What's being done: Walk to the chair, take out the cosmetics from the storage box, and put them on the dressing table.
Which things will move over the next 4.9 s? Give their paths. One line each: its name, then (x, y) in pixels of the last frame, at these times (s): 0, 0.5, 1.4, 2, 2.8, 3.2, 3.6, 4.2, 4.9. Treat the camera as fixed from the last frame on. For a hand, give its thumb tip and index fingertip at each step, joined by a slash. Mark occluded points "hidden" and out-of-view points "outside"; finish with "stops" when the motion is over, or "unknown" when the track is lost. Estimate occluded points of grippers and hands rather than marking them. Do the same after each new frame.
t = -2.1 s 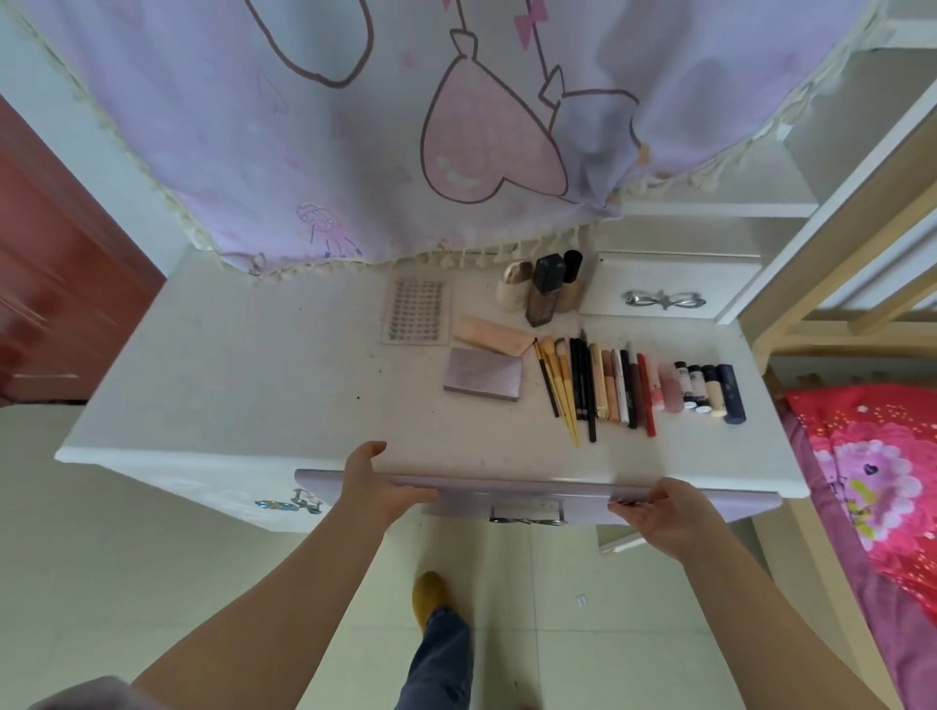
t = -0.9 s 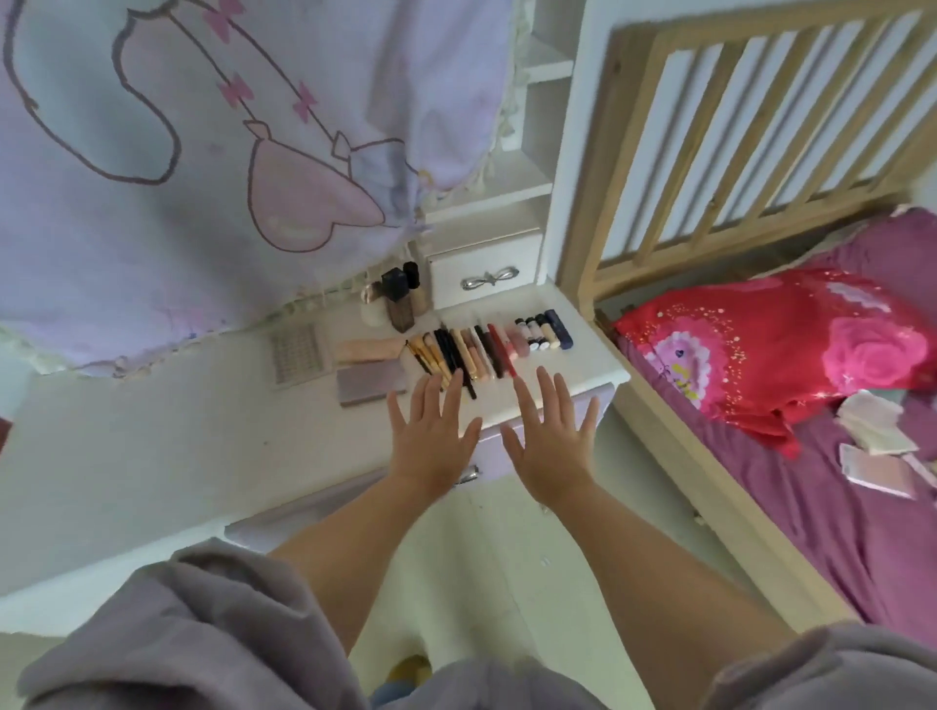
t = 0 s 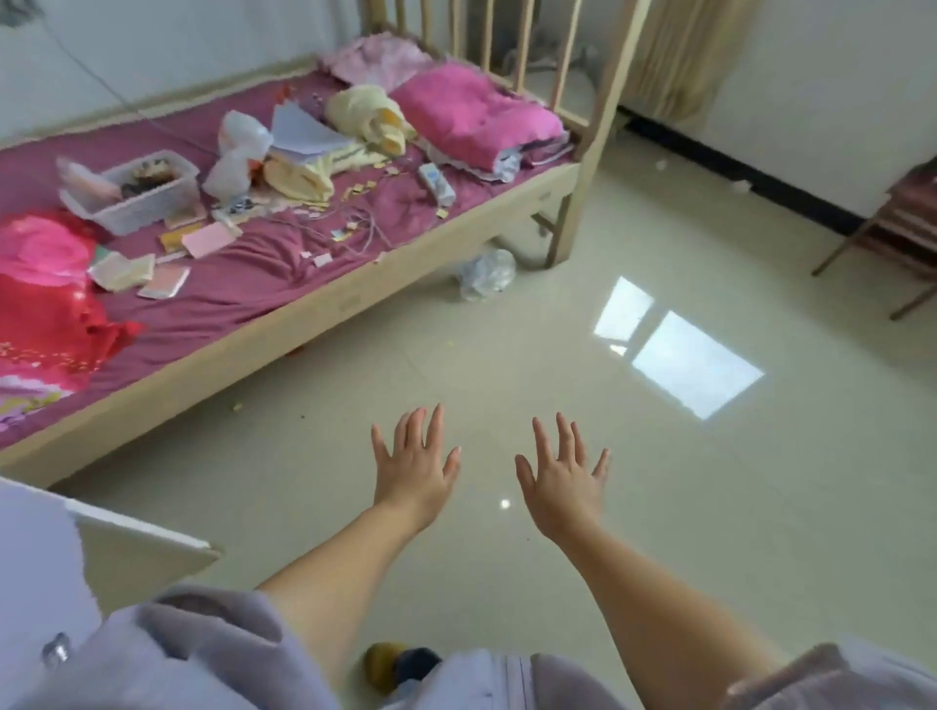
left hand: (454, 442)/(435, 400) (833, 608)/(815, 546) (866, 387)/(858, 358) outside outside outside outside outside outside
right hand: (520, 453)/(538, 415) (894, 660)/(919, 623) (933, 427)/outside outside outside outside outside outside outside

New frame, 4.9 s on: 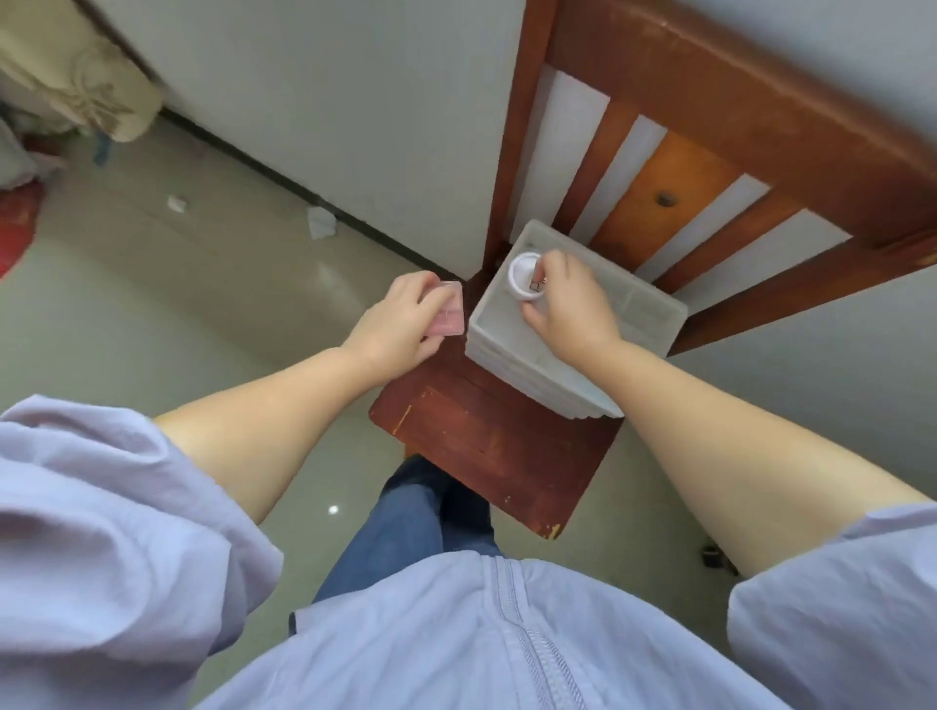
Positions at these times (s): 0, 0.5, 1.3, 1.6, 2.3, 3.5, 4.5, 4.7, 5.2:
pink square blush compact: (445, 309) (136, 542) outside outside outside hidden hidden hidden hidden
round white makeup pot: (529, 275) (217, 465) outside outside outside hidden hidden hidden hidden
small translucent square compact: hidden (221, 484) outside outside outside hidden hidden hidden hidden
left hand: (434, 335)/(444, 294) (150, 568)/(114, 527) outside outside outside unknown
right hand: (528, 297)/(540, 280) (238, 477)/(238, 451) outside outside outside unknown

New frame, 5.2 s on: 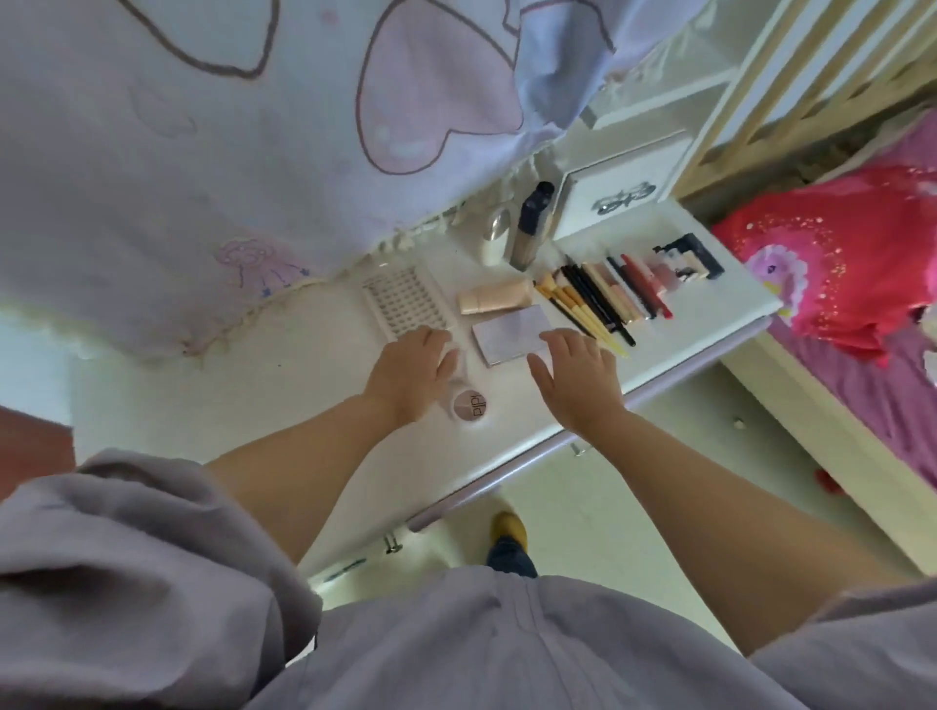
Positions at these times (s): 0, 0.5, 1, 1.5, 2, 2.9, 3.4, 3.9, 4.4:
left hand: (449, 350)/(444, 335) (719, 656)/(721, 620) outside unknown
right hand: (533, 357)/(543, 336) outside outside unknown

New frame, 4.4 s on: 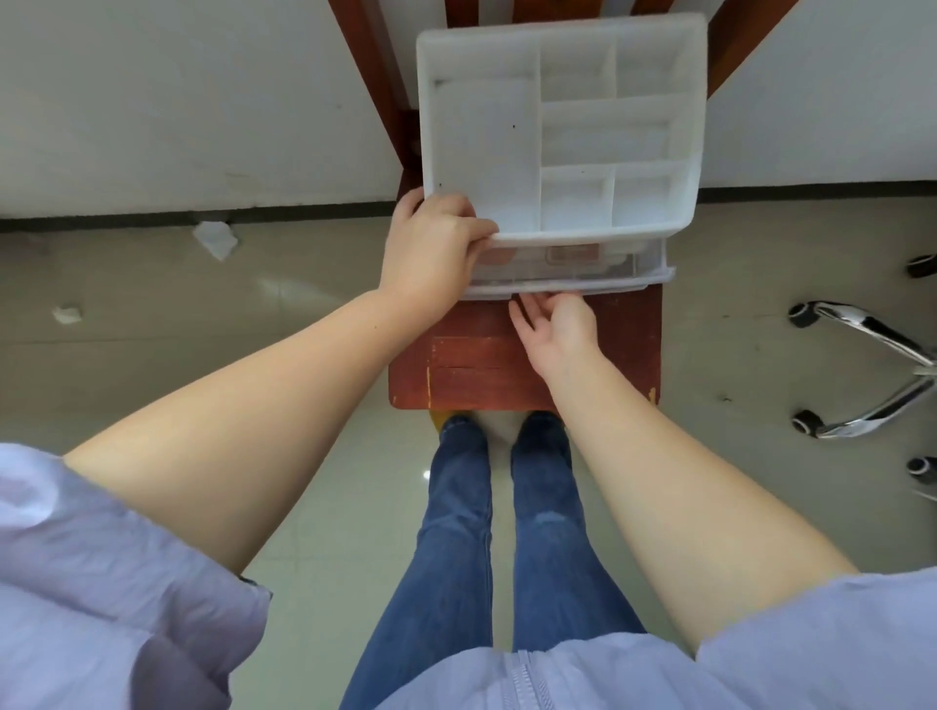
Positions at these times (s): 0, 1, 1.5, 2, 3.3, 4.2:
upper clear organizer drawer: (564, 268) (546, 308) (546, 308) (560, 292) (506, 573) hidden
rounded pink cosmetic case: (495, 256) (497, 321) (511, 325) (506, 374) outside outside
clear square eyeshadow case: (574, 253) (568, 305) (583, 318) (590, 362) outside outside
left hand: (485, 224)/(491, 219) (489, 335)/(516, 263) (513, 368)/(513, 274) (524, 401)/(501, 319) outside outside
right hand: (539, 301)/(536, 275) (584, 323)/(577, 286) (576, 351)/(577, 291) (577, 390)/(584, 310) outside outside

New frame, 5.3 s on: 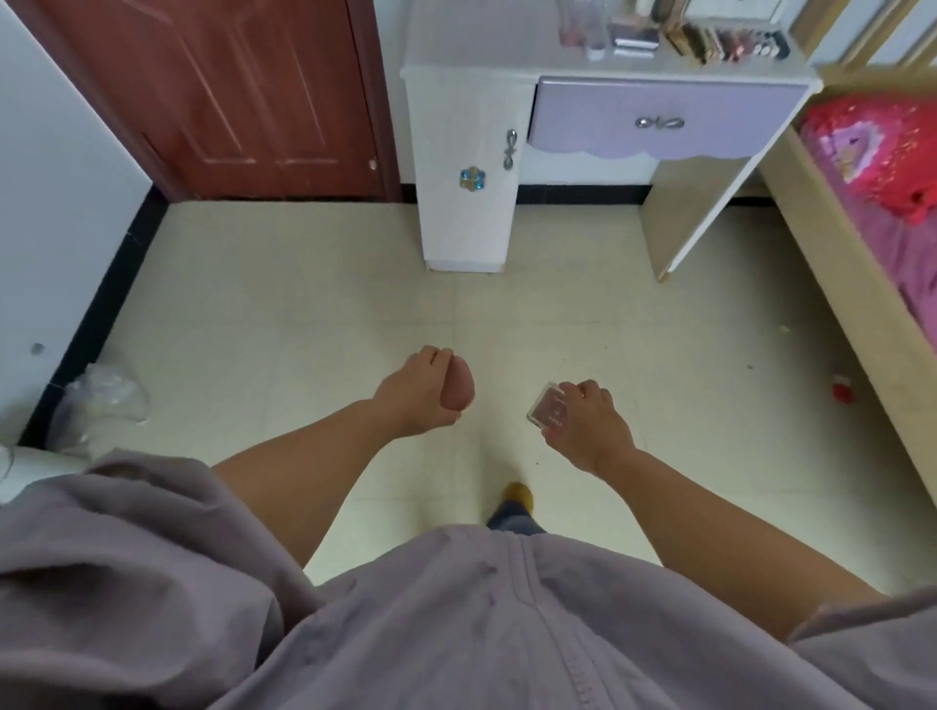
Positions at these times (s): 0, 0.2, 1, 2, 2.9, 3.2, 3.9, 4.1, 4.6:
rounded pink cosmetic case: (455, 382) (464, 279) (478, 13) outside outside hidden hidden hidden hidden
clear square eyeshadow case: (549, 408) (549, 298) (525, 17) outside outside hidden hidden hidden hidden
left hand: (461, 411)/(448, 348) (468, 314)/(455, 264) (480, 60)/(473, 31) (524, 28)/outside (605, 86)/(623, 80) (645, 207)/(669, 207) outside outside unknown
right hand: (548, 424)/(562, 387) (547, 331)/(560, 302) (525, 75)/(536, 59) (544, 17)/(543, 1) (626, 130)/(651, 135) (624, 268)/(656, 281) outside outside unknown

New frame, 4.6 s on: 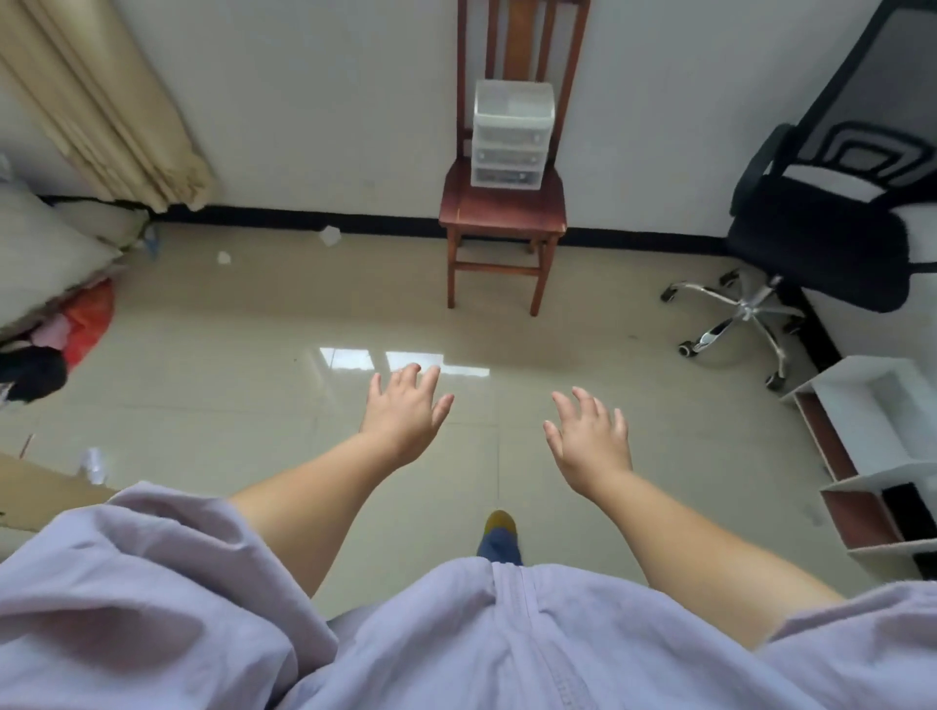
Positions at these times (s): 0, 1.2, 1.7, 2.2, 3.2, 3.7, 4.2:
gray square lettered compact: hidden hidden hidden (504, 131) (504, 162) (502, 158) (497, 178)
pale square powder compact: hidden hidden hidden (523, 129) (522, 147) (522, 140) (524, 154)
left hand: (444, 392)/(431, 364) (487, 113)/(481, 108) (487, 125)/(496, 122) (488, 125)/(497, 120) (500, 170)/(505, 162) (499, 164)/(500, 151) (495, 179)/(494, 178)
right hand: (551, 418)/(559, 390) (520, 138)/(522, 147) (510, 157)/(507, 157) (511, 187)/(508, 183) (527, 173)/(520, 165) (521, 164)/(524, 157) (522, 178)/(523, 174)

